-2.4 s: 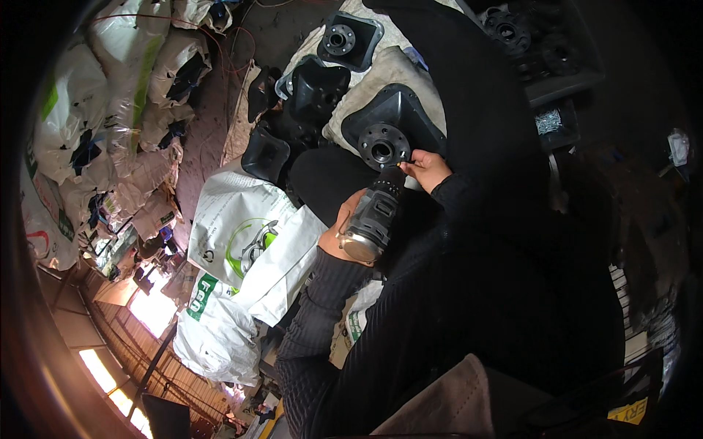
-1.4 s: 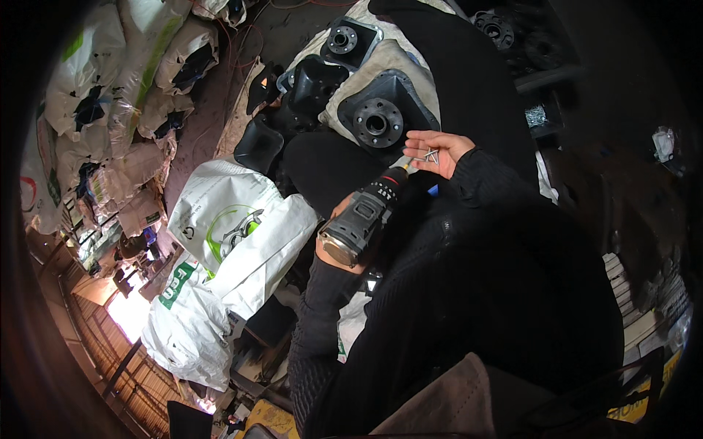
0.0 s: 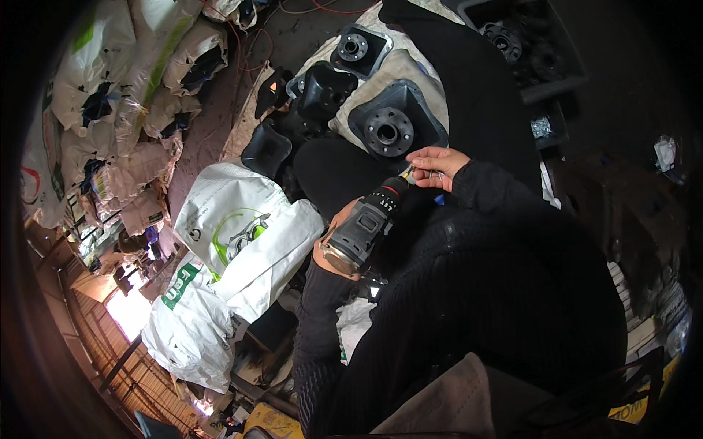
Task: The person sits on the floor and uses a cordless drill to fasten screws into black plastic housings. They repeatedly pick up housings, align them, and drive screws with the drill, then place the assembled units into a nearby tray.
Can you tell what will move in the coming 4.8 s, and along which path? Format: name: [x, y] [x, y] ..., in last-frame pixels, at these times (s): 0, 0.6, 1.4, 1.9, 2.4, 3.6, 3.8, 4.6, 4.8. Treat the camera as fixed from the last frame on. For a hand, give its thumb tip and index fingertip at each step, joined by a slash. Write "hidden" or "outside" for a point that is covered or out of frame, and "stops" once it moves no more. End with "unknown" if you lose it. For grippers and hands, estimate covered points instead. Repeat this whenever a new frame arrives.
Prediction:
grey cordless drill: [362, 228] [343, 169] [350, 162] [402, 242] [395, 237] stops
black plastic housing with flange: [393, 124] [397, 116] [393, 112] [393, 106] [256, 148] [302, 131] stops
black plastic housing: hidden hidden hidden hidden hidden [424, 236] [423, 236] [296, 281] [263, 226]
left hand: [372, 233]/[363, 205] [359, 174]/[351, 146] [356, 188]/[344, 154] [402, 262]/[394, 219] [269, 177]/[268, 168] [417, 246]/[415, 245] [411, 240]/[410, 240] [276, 289]/[273, 287] [241, 248]/[231, 247]
right hand: [417, 157]/[413, 158] [402, 139]/[403, 139] [400, 147]/[406, 145] [423, 112]/[426, 108] [307, 121]/[306, 119] [511, 38]/[499, 36] [512, 37]/[501, 35] [567, 78]/[567, 78] [552, 45]/[555, 31]

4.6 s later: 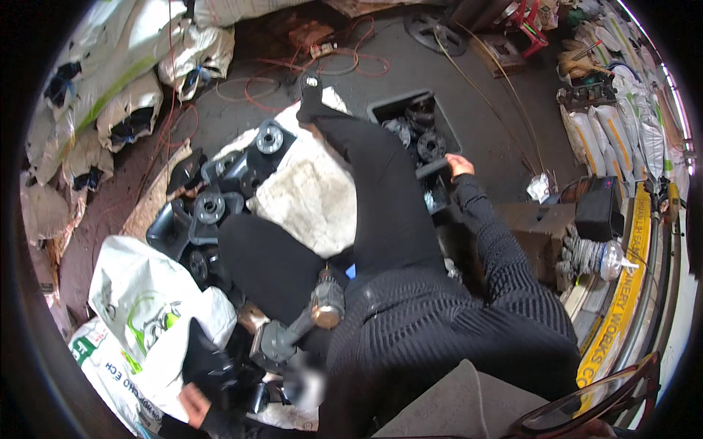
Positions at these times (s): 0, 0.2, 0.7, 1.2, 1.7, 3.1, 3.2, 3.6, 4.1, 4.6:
grey cordless drill: [311, 313] [311, 313] [311, 313] [311, 313] [322, 305] [299, 290] [302, 292] [315, 297] [265, 265] [246, 238]
black plastic housing: [214, 365] [187, 283] [307, 207] [310, 201] stops
round black flange with holes: hidden hidden [423, 94] [310, 196] stops
left hand: [190, 378]/[185, 376] [155, 313]/[144, 310] [268, 208]/[257, 202] [278, 284]/[266, 265] [314, 320]/[305, 283] [315, 296]/[286, 262] [315, 299]/[289, 263] [315, 304]/[296, 267] [283, 273]/[268, 241] [269, 250]/[261, 224]
right hand: [446, 155]/[446, 156] [434, 132]/[437, 121] [429, 96]/[432, 91] [317, 185]/[325, 188] [315, 188]/[325, 187] [339, 208]/[325, 197] [337, 210]/[326, 200] [335, 217]/[325, 211] [340, 197]/[333, 202] [316, 194]/[315, 202]

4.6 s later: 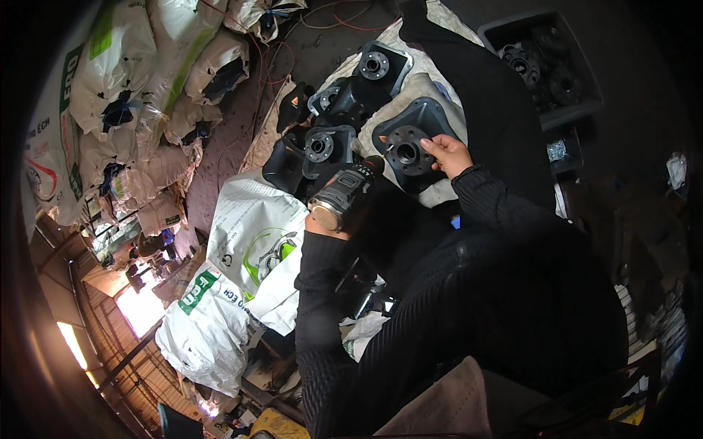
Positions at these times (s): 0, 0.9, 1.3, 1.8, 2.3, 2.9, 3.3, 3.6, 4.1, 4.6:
grey cordless drill: [344, 194] [333, 176] [346, 184] [348, 179] [381, 240] [380, 250] [371, 249] [369, 256] [367, 251] [352, 226]
handful of silver screws: hidden hidden hidden hidden [461, 189] [449, 204] [448, 206] [455, 208] [451, 203] hidden
left hand: [364, 208]/[357, 182] [347, 195]/[341, 171] [363, 198]/[353, 174] [365, 192]/[358, 164] [392, 255]/[384, 228] [395, 270]/[385, 238] [385, 268]/[372, 238] [381, 269]/[375, 240] [371, 259]/[371, 240] [364, 240]/[361, 219]
right hand: [422, 141]/[424, 146] [418, 144]/[422, 148] [422, 147]/[429, 150] [422, 142]/[430, 147] [467, 149]/[444, 157] [440, 180]/[426, 177] [438, 197]/[430, 190] [436, 204]/[428, 199] [433, 196]/[424, 191] [440, 159]/[441, 160]

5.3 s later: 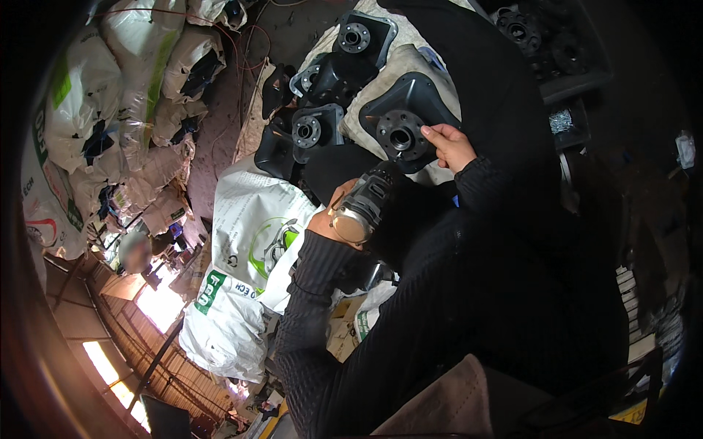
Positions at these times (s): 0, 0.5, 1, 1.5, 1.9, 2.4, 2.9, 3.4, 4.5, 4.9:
grey cordless drill: [364, 205] [369, 205] [368, 239] [388, 252] [386, 253] [374, 255] [374, 255] [358, 233] [389, 197] [366, 198]
left hand: [355, 215]/[356, 200] [376, 204]/[379, 186] [380, 249]/[375, 224] [397, 258]/[398, 238] [388, 263]/[391, 240] [389, 262]/[384, 239] [391, 270]/[384, 237] [374, 242]/[369, 216] [397, 192]/[401, 178] [388, 211]/[383, 197]
right hand: [424, 128]/[423, 134] [422, 127]/[424, 139] [447, 142]/[441, 114] [465, 195]/[435, 163] [459, 202]/[405, 182] [460, 188]/[405, 161] [456, 191]/[400, 164] [433, 149]/[409, 109] [412, 126]/[407, 114] [406, 124]/[398, 108]

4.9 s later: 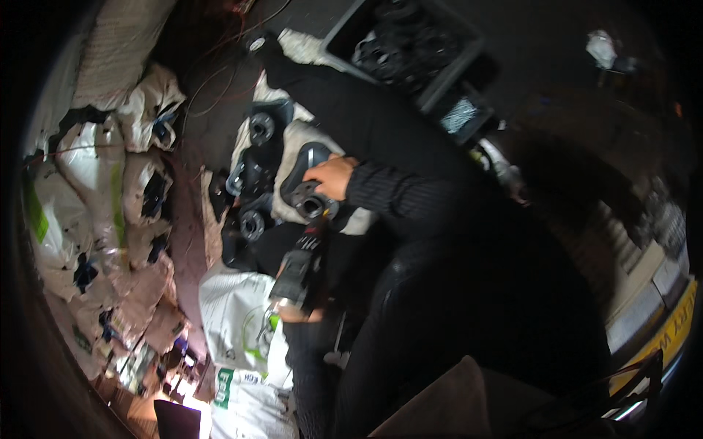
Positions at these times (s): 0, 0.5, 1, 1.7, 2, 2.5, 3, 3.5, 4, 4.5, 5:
grey cordless drill: [301, 269] [353, 282] [344, 289] [332, 288] [328, 294] [334, 303] [293, 271] [293, 256] [300, 258] [352, 266] [369, 282]
black plastic housing: [312, 181] [321, 187] [321, 187] [321, 187] [321, 187] [321, 187] [321, 187] [318, 182] [320, 183] [327, 176] [220, 255]
round black flange with holes: [312, 201] [314, 204] [314, 204] [314, 204] [314, 204] [314, 204] [314, 204] [314, 202] [314, 203] [317, 196] [234, 296]
silver screw: hidden hidden [448, 101] [364, 221] [363, 224] [359, 231] [307, 203] [313, 189] hidden hidden hidden
left hand: [323, 272]/[315, 262] [359, 283]/[354, 276] [353, 293]/[346, 285] [304, 295]/[315, 294] [310, 299]/[322, 302] [333, 311]/[326, 291] [310, 279]/[291, 260] [300, 259]/[291, 242] [302, 256]/[295, 239] [348, 293]/[320, 262] [331, 327]/[316, 326]
right hand: [318, 191]/[307, 180] [453, 113]/[450, 106] [452, 104]/[450, 98] [374, 213]/[362, 216] [373, 216]/[362, 221] [364, 225]/[360, 228] [337, 185]/[327, 163] [335, 195]/[320, 179] [335, 196]/[317, 181] [333, 177]/[320, 164] [235, 240]/[219, 243]

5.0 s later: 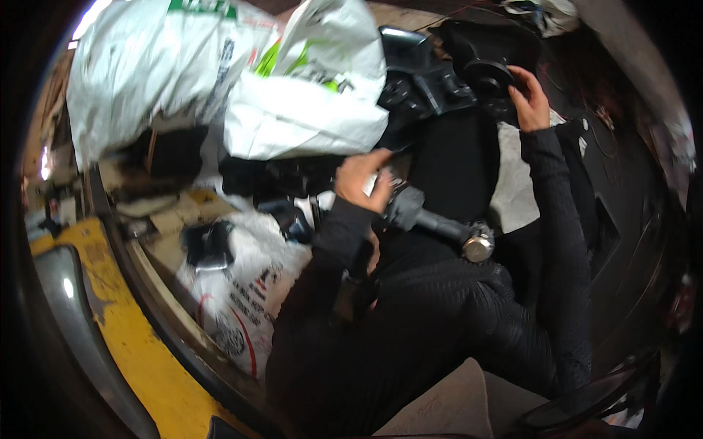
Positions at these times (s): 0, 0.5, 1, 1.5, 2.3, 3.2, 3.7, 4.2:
black plastic housing: [488, 60] [417, 111] [402, 132] [402, 132] hidden hidden hidden hidden
round black flange with holes: [490, 80] [424, 106] [387, 135] [387, 135] hidden hidden hidden hidden
black plastic housing: hidden [395, 232] [390, 222] [367, 193] [352, 122] [515, 182] stops
round black flange with holes: hidden hidden hidden hidden hidden [583, 256] [529, 186] [529, 188]
left hand: [385, 184]/[386, 163] [380, 249]/[373, 236] [386, 236]/[385, 226] [372, 206]/[360, 198] [340, 118]/[343, 105] [503, 180]/[509, 162] [500, 184]/[507, 164] [492, 179]/[496, 163]
right hand: [510, 91]/[510, 72] [444, 91]/[438, 80] [506, 99]/[504, 83] [598, 271]/[602, 267] [561, 269]/[565, 266] [576, 260]/[581, 261] [537, 184]/[539, 179] [570, 239]/[574, 233]

